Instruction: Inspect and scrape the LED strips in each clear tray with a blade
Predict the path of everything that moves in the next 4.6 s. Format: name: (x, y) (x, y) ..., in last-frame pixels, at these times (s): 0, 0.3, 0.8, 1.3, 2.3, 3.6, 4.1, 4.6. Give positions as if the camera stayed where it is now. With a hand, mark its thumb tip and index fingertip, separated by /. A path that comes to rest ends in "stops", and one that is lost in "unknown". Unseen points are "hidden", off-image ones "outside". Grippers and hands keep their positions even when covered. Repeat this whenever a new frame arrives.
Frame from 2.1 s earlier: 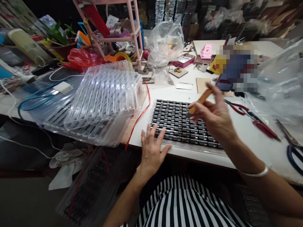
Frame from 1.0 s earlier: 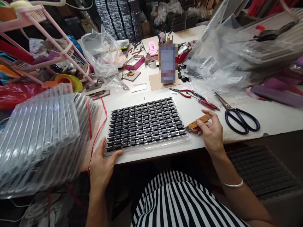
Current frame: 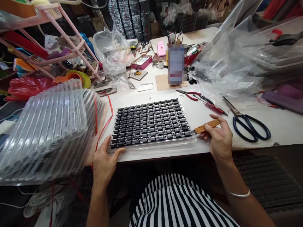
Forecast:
orange-handled scraper blade: (206, 127) (207, 127) (210, 127) (204, 121) (209, 109) stops
clear tray of black LED strips: (150, 124) (151, 124) (152, 123) (151, 124) (150, 124) (154, 121) (154, 121) (157, 121)
left hand: (123, 146)/(110, 135) (123, 147)/(109, 134) (122, 147)/(109, 136) (122, 149)/(110, 136) (121, 148)/(107, 135) (129, 145)/(113, 132) (128, 146)/(117, 131) (131, 145)/(120, 131)
right hand: (205, 124)/(210, 116) (205, 124)/(211, 115) (206, 123)/(212, 115) (200, 117)/(206, 106) (190, 128)/(191, 122) unknown

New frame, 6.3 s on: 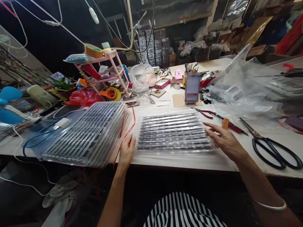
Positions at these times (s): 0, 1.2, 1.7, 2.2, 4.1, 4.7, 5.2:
clear tray of black LED strips: (174, 132) (174, 152) (204, 168) outside hidden hidden hidden
clear ribbed plastic tray lid: (174, 130) (174, 150) (233, 182) outside hidden hidden hidden
clear tray of black LED strips: (85, 131) hidden hidden hidden (85, 133) (76, 152) (104, 143)
clear ribbed plastic tray lid: (85, 129) hidden hidden hidden (83, 132) (72, 151) (101, 142)
left hand: (135, 138)/(135, 134) (144, 131)/(148, 129) unknown
right hand: (206, 129)/(202, 124) (217, 180)/(222, 163) outside/(266, 207) outside (195, 159)/(182, 159) (119, 122)/(109, 117) (154, 124)/(149, 120)

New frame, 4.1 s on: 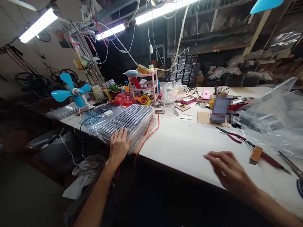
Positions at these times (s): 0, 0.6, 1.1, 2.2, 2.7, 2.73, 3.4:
clear tray of black LED strips: (127, 121) (116, 134) (137, 133) (192, 150) (197, 151) (197, 151) (195, 144)
clear ribbed plastic tray lid: (127, 120) (116, 132) (138, 130) (192, 147) (205, 150) (204, 148) (238, 123)
left hand: (130, 137)/(127, 129) (87, 147)/(85, 136) (109, 131)/(113, 127) (159, 138)/(159, 135) (164, 144)/(163, 137) (164, 143)/(163, 137) (196, 180)/(200, 169)
right hand: (216, 167)/(205, 157) (149, 121)/(142, 115) (179, 129)/(174, 125) (226, 155)/(231, 153) (239, 151)/(244, 146) (238, 151)/(243, 145) (277, 169)/(269, 162)

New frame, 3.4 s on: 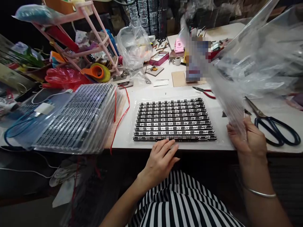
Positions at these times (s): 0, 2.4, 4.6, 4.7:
clear ribbed plastic tray lid: (215, 79) (199, 77) hidden (266, 95)
left hand: (177, 159)/(181, 147) (205, 155)/(207, 144) (144, 142)/(137, 128) (144, 142)/(137, 128)

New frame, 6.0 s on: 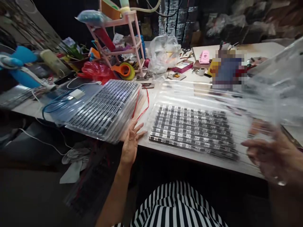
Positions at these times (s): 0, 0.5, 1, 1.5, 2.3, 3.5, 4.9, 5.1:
clear tray of black LED strips: (191, 129) (191, 129) (188, 128) (195, 143) (197, 107) (188, 130) (190, 129) (191, 129)
clear ribbed plastic tray lid: (211, 123) (199, 128) (189, 126) (196, 141) (199, 104) hidden hidden hidden
clear ribbed plastic tray shell: hidden hidden hidden hidden hidden (185, 129) (117, 97) (117, 97)
left hand: (131, 131)/(137, 121) (151, 132)/(151, 123) (158, 126)/(155, 116) (143, 146)/(155, 136) (147, 102)/(146, 103) (152, 125)/(152, 120) (160, 138)/(154, 120) (161, 139)/(154, 120)
right hand: (271, 141)/(263, 126) (242, 131)/(237, 125) (233, 129)/(224, 120) (244, 143)/(231, 128) (257, 119)/(252, 119) (226, 140)/(223, 131) (237, 137)/(234, 130) (238, 137)/(234, 130)

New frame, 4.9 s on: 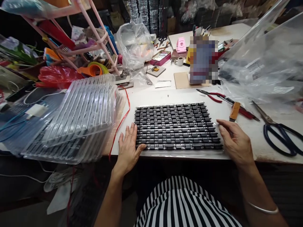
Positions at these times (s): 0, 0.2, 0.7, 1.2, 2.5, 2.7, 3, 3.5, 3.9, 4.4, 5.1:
orange-handled scraper blade: (234, 112) (234, 112) (234, 112) (234, 112) (257, 116) (254, 116) (244, 129) (239, 129) (184, 98) (187, 101) (180, 105)
clear tray of black LED strips: (175, 127) (176, 127) (176, 128) (175, 128) (168, 129) (171, 128) stops
right hand: (221, 127)/(217, 120) (221, 127)/(217, 120) (220, 127)/(216, 120) (235, 119)/(235, 112) (252, 113)/(248, 115) (250, 114)/(251, 111) (238, 125)/(249, 115) (231, 128)/(247, 113) (182, 104)/(181, 83) (184, 103)/(185, 86) (178, 108)/(176, 89)

